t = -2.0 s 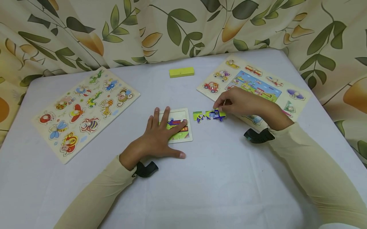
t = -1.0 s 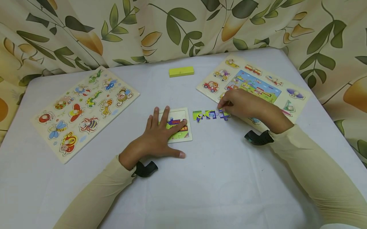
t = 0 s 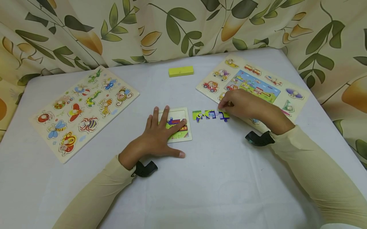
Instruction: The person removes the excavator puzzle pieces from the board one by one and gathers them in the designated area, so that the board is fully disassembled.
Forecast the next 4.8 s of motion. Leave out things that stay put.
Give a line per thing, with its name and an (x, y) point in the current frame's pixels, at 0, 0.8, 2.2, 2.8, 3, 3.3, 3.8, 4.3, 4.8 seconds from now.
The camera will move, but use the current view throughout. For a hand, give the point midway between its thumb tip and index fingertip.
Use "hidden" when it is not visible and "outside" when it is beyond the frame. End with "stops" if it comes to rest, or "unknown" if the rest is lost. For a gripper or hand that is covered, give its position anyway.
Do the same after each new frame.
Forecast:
right hand: (228, 110) (224, 99) (185, 109) (172, 119) (170, 120) (168, 121) stops

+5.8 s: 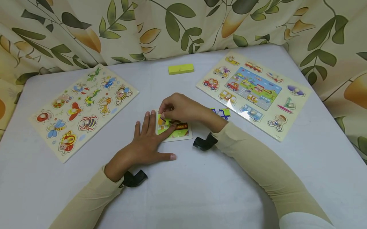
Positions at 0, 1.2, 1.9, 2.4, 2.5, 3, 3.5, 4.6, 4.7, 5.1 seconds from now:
green and orange jigsaw piece: (164, 122) (187, 119) (199, 126) stops
right hand: (168, 117) (191, 116) (203, 123) (202, 124) (202, 124) (202, 123) (203, 114) (192, 107) (189, 108) (183, 108)

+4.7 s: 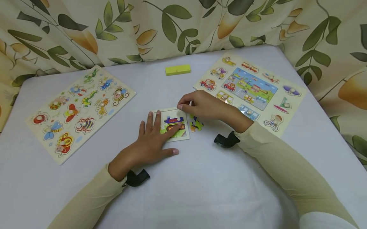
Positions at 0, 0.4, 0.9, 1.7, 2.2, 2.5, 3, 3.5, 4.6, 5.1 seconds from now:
purple striped jigsaw piece: (169, 123) (169, 123) (169, 123) (169, 123) (169, 123) (169, 123) (168, 123) (170, 121) (181, 119) (193, 125)
right hand: (186, 108) (180, 109) (175, 114) (174, 117) (175, 118) (175, 117) (173, 118) (175, 114) (188, 112) (198, 118)

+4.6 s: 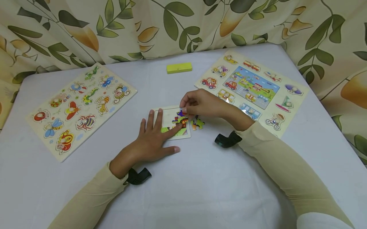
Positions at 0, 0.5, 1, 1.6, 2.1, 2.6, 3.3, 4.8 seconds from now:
purple striped jigsaw piece: (182, 118) (194, 123) (203, 126) (210, 125) stops
right hand: (189, 111) (199, 116) (209, 120) (217, 119) (218, 118) (217, 117) (206, 109) (182, 115)

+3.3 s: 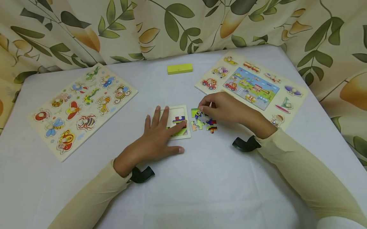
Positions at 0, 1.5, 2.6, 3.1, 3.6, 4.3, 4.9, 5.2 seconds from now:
red and blue striped jigsaw piece: (179, 120) (179, 120) (179, 121) (181, 119) (191, 118) (207, 118) (216, 121) (220, 122)
right hand: (206, 110) (183, 115) (183, 118) (185, 115) (196, 114) (212, 114) (221, 116) (225, 117)

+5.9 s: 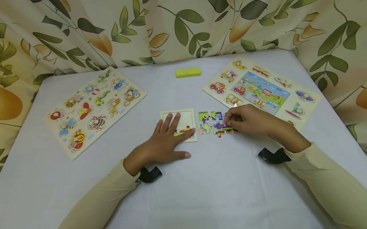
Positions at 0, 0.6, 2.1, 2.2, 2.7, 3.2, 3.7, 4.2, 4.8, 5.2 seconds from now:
right hand: (233, 124) (235, 125) (237, 119) (236, 119) (225, 118) (216, 120) (198, 122) (182, 124) (173, 126) (172, 127)

